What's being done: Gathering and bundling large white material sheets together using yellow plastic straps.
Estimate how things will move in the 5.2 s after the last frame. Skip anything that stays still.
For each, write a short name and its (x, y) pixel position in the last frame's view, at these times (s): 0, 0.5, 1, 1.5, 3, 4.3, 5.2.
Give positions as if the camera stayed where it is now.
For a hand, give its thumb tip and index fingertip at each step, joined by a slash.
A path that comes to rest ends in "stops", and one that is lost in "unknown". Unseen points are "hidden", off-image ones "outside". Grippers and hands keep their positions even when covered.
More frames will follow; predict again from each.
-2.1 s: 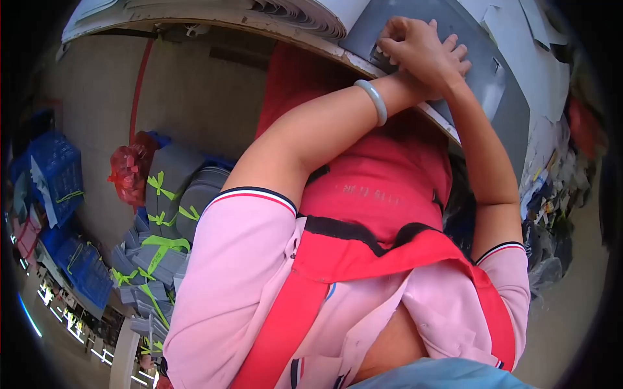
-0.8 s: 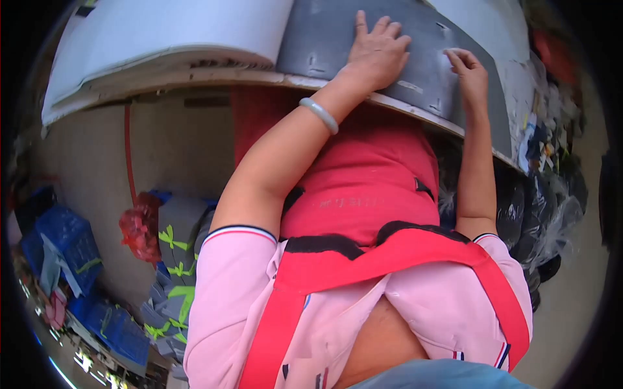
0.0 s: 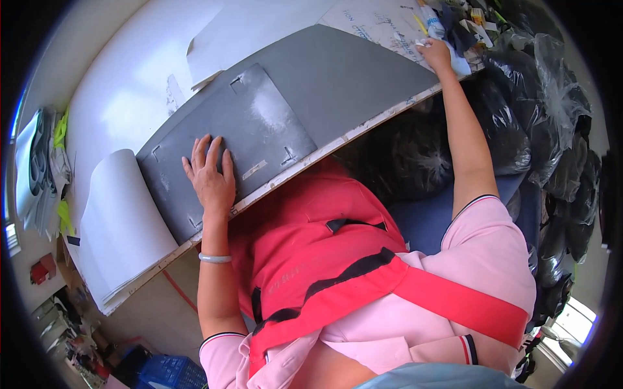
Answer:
small white chalk piece: (421, 43) (400, 32) (435, 25) (481, 37) hidden hidden hidden
white wiping cloth: (458, 62) (458, 62) (458, 62) (458, 62) (450, 43) (253, 147) (272, 209)
left hand: (225, 153)/(219, 139) (224, 154)/(219, 139) (220, 158)/(216, 143) (218, 159)/(213, 144) (220, 154)/(215, 139) (265, 155)/(267, 141) (256, 169)/(272, 160)
right hand: (414, 45)/(422, 44) (395, 37)/(402, 34) (435, 29)/(439, 26) (480, 32)/(485, 32) (459, 36)/(449, 39) (264, 195)/(259, 192) (253, 240)/(203, 188)

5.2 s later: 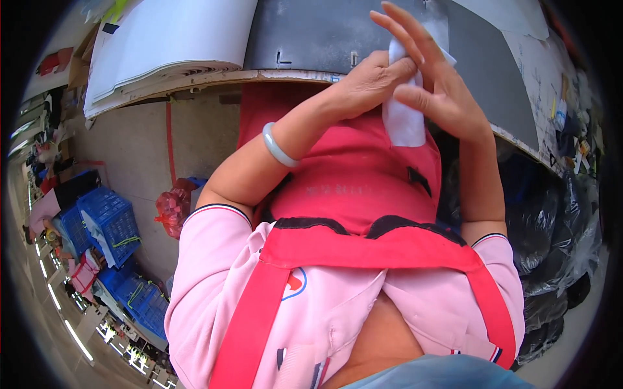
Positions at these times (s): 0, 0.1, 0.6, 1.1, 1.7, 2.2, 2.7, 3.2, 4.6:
dark gray rectangular marking template: (341, 29) (341, 29) (341, 29) (341, 29) (341, 29) (341, 29) (341, 29) (356, 24) (563, 96)
white wiping cloth: (404, 102) (396, 102) (396, 39) (387, 37) (558, 140) (561, 144) (562, 162) stops
left hand: (411, 63)/(418, 71) (410, 68)/(415, 70) (371, 25)/(409, 34) (388, 8)/(392, 11) (389, 83)/(400, 83) (387, 84)/(394, 70) (378, 79)/(377, 52) (384, 77)/(382, 56) unknown
right hand: (389, 107)/(378, 25) (381, 64)/(377, 11) (377, 50)/(392, 14) (401, 45)/(376, 25) (562, 133)/(559, 133) (554, 136)/(566, 137) (450, 53)/(448, 42) (460, 40)/(458, 33) (538, 108)/(543, 104)

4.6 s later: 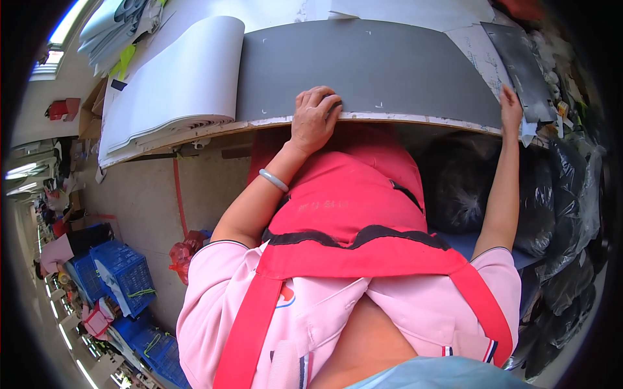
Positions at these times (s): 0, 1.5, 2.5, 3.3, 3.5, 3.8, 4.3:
stack of large white and gray sheets: (219, 78) (164, 96) (196, 100) (184, 104) (181, 107) (149, 106) (131, 120)

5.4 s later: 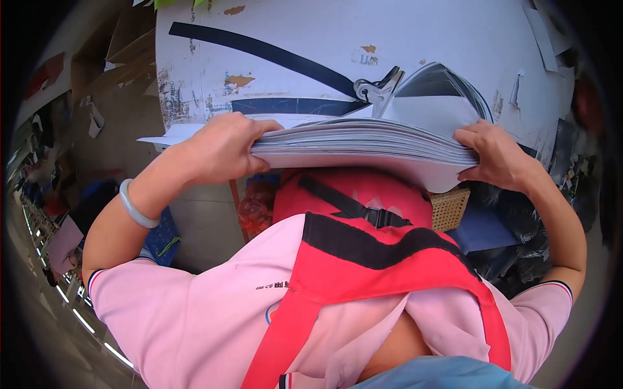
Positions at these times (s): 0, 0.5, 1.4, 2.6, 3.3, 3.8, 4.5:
stack of large white and gray sheets: (360, 144) (374, 33) (349, 81) (395, 81) (395, 81) (395, 81) (370, 79)
large metal bulldog clip: (380, 91) (380, 91) (380, 91) (534, 157) (530, 170) hidden hidden
left hand: (261, 168)/(273, 137) (249, 52)/(255, 22) (414, 83)/(413, 83) (452, 144)/(464, 132) (424, 137)/(438, 124) (416, 137)/(426, 122) (241, 103)/(212, 116)
right hand: (467, 172)/(466, 142) (512, 102)/(514, 80) (400, 157)/(399, 147) (516, 132)/(527, 136) (528, 159)/(519, 153) (526, 129)/(529, 127) (444, 142)/(451, 120)

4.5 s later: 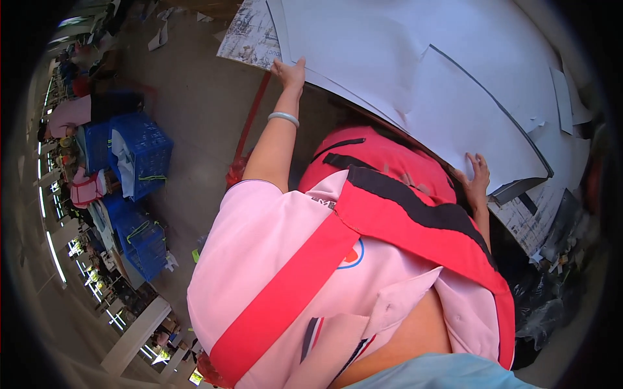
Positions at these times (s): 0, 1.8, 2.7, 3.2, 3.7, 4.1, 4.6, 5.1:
stack of large white and gray sheets: (414, 92) (406, 82) (426, 98) stops
left hand: (302, 58)/(272, 58) (340, 73)/(337, 48) (386, 124)/(402, 107) (388, 122)/(402, 106) (391, 120)/(398, 105) (390, 118)/(397, 109) (390, 117)/(394, 111) (390, 116)/(391, 113)
right hand: (457, 170)/(470, 154) (466, 144)/(481, 139) (511, 181)/(519, 187) (494, 180)/(495, 182) (494, 173)/(503, 164) (454, 162)/(462, 145) (453, 163)/(456, 146) (457, 159)/(461, 158)

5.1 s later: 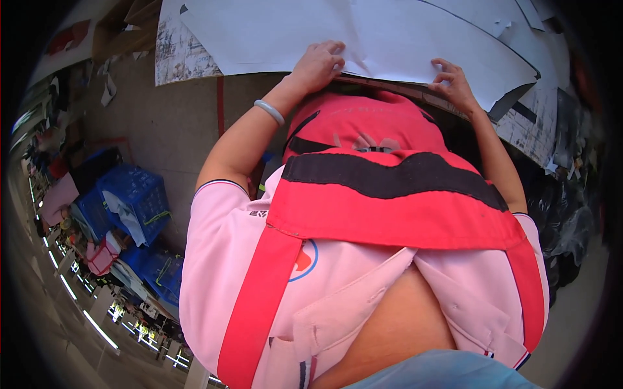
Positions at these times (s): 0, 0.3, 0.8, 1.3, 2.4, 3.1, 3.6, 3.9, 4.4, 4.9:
stack of large white and gray sheets: (370, 37) (368, 34) (368, 26) (368, 27) (397, 28) (400, 20) (360, 36) (354, 32) (339, 30) (326, 29)
left hand: (340, 69)/(340, 65) (340, 69)/(340, 65) (335, 64)/(336, 52) (337, 72)/(340, 54) outside outside (310, 50)/(302, 37) (233, 32)/(202, 42) (228, 37)/(212, 48) (247, 31)/(222, 47)
right hand: (431, 87)/(435, 84) (432, 80)/(438, 81) (436, 69)/(440, 75) (434, 68)/(439, 74) (448, 72)/(445, 65) (470, 56)/(467, 50) (450, 95)/(448, 84) (449, 89)/(449, 84) (388, 34)/(385, 23) (289, 0)/outside

